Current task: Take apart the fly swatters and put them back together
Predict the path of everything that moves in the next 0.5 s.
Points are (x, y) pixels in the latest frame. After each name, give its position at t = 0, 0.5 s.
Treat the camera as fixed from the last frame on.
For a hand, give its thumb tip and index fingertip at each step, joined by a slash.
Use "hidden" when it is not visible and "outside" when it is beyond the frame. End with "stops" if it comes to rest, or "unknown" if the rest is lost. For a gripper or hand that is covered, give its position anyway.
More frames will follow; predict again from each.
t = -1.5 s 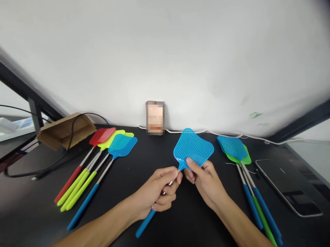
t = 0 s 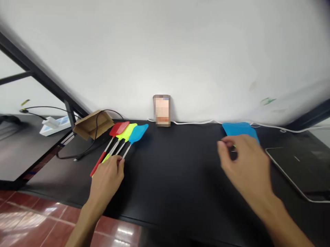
blue fly swatter: (126, 152) (165, 138)
left hand: (123, 160)/(122, 161) (177, 149)/(177, 151)
right hand: (221, 145)/(222, 145) (187, 160)/(182, 169)

